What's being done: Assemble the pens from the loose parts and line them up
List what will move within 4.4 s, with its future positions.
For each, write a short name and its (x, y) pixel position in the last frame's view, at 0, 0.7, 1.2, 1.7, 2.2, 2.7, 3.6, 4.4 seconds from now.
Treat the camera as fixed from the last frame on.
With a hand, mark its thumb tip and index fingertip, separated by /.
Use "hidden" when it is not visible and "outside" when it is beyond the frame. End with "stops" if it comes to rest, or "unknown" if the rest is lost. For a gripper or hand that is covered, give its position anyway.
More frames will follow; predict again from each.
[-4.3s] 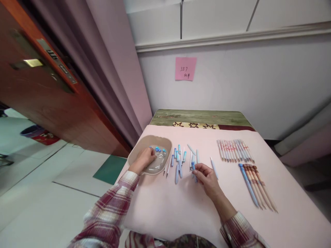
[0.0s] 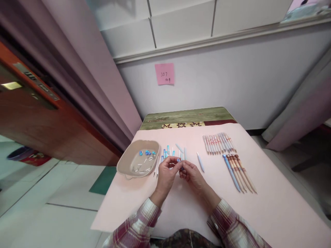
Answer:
left hand: (182, 163)/(179, 161) (142, 156)/(142, 157) (147, 160)/(150, 159) (148, 150)/(150, 150) (174, 158)/(178, 158) (146, 155)/(149, 155) (148, 163)/(150, 163) (170, 154)/(173, 152)

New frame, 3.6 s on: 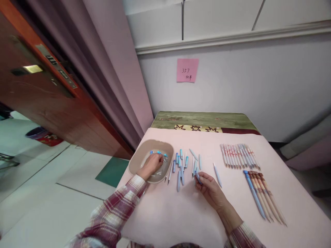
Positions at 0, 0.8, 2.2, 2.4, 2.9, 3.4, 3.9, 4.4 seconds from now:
blue upper pen barrel: (197, 176) (197, 170) (217, 163) (233, 165) (294, 163) (302, 170) (222, 164) (196, 163)
left hand: (159, 164)/(162, 165) (193, 165)/(196, 163) (189, 162)/(190, 160) (193, 173)/(195, 175) (214, 201)/(217, 205) (243, 215)/(243, 216) (207, 165)/(204, 163) (191, 159)/(187, 154)
right hand: (199, 178)/(196, 177) (199, 174)/(196, 173) (219, 164)/(215, 163) (236, 166)/(233, 165) (298, 165)/(288, 161) (305, 172)/(293, 166) (226, 168)/(221, 167) (200, 167)/(197, 166)

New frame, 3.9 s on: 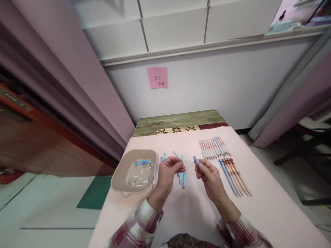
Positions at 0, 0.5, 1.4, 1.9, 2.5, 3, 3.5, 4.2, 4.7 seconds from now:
blue upper pen barrel: (197, 161) (174, 166) (172, 170) (162, 164) (165, 171) (166, 174) (165, 170) (168, 170) (167, 168)
light blue lower pen barrel with refill: (198, 168) (198, 168) (198, 168) (198, 167) (187, 168) (187, 174) (182, 176) (182, 175) (179, 175)
left hand: (185, 165)/(183, 164) (168, 164)/(165, 159) (174, 173)/(175, 163) (159, 160)/(158, 157) (167, 167)/(167, 169) (169, 172)/(169, 172) (171, 170)/(171, 171) (169, 169)/(168, 170) (171, 169)/(171, 167)
right hand: (200, 164)/(197, 164) (177, 169)/(175, 168) (176, 174)/(173, 173) (196, 169)/(201, 171) (186, 169)/(187, 168) (185, 175)/(184, 173) (180, 177)/(180, 176) (183, 177)/(183, 176) (183, 177)/(185, 181)

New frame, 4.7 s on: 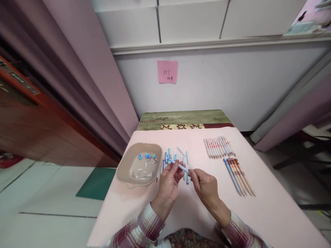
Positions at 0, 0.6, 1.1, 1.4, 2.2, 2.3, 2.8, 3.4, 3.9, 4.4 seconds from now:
blue upper pen barrel: (174, 162) (173, 162) (173, 162) (175, 163) (178, 168) (180, 168) (194, 163) stops
light blue lower pen barrel with refill: (186, 170) (185, 172) (185, 172) (186, 177) (185, 180) (185, 181) (197, 175) (198, 175) stops
left hand: (178, 163)/(177, 162) (176, 163)/(175, 162) (180, 166)/(180, 166) (181, 167)/(181, 168) (184, 172)/(183, 174) (186, 176)/(183, 174) (187, 202)/(191, 190) (195, 204)/(195, 186) stops
right hand: (191, 171)/(191, 176) (189, 175)/(189, 179) (188, 176)/(188, 180) (188, 175)/(185, 184) (184, 183)/(186, 185) (186, 182)/(188, 184) (197, 178)/(197, 181) (198, 177)/(197, 181) stops

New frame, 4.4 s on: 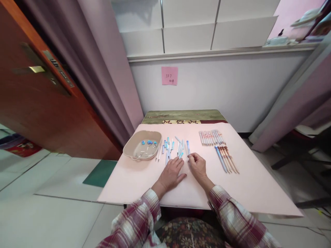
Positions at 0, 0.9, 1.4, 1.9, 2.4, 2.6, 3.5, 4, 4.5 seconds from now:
blue upper pen barrel: (188, 145) (185, 145) (180, 140) (180, 139) (176, 148) (175, 147) (176, 149) (211, 146) (215, 149)
light blue lower pen barrel with refill: (189, 154) (184, 156) (180, 150) (180, 149) (182, 153) (181, 153) (182, 154) (214, 153) (217, 155)
blue decorative pen topper: hidden hidden hidden hidden (167, 140) (169, 142) (172, 145) (208, 141) (213, 144)
left hand: (186, 176)/(186, 162) (182, 172)/(181, 159) (147, 139)/(147, 140) unknown
right hand: (190, 155)/(188, 158) (185, 153)/(185, 158) (181, 149)/(181, 151) (181, 148)/(179, 150) (184, 157)/(183, 156) (185, 160)/(183, 159) (185, 160)/(184, 159) (216, 158)/(217, 159) (218, 159)/(219, 159)

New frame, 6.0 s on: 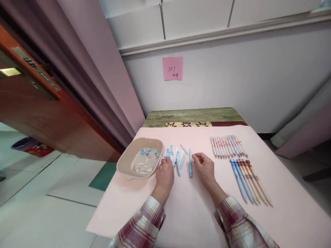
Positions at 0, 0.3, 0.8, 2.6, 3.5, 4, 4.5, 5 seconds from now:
periwinkle upper pen barrel: (165, 159) (169, 155) (184, 162) (186, 158) (189, 158) (189, 157) (186, 158) (187, 158)
left hand: (166, 166)/(169, 163) (169, 164)/(171, 160) (185, 168)/(180, 165) unknown
right hand: (194, 155)/(193, 158) (193, 156)/(193, 158) (185, 163)/(186, 166) (189, 162)/(189, 159) (190, 160)/(188, 158) (193, 156)/(188, 160) (192, 159)/(193, 164) (195, 156)/(189, 155)

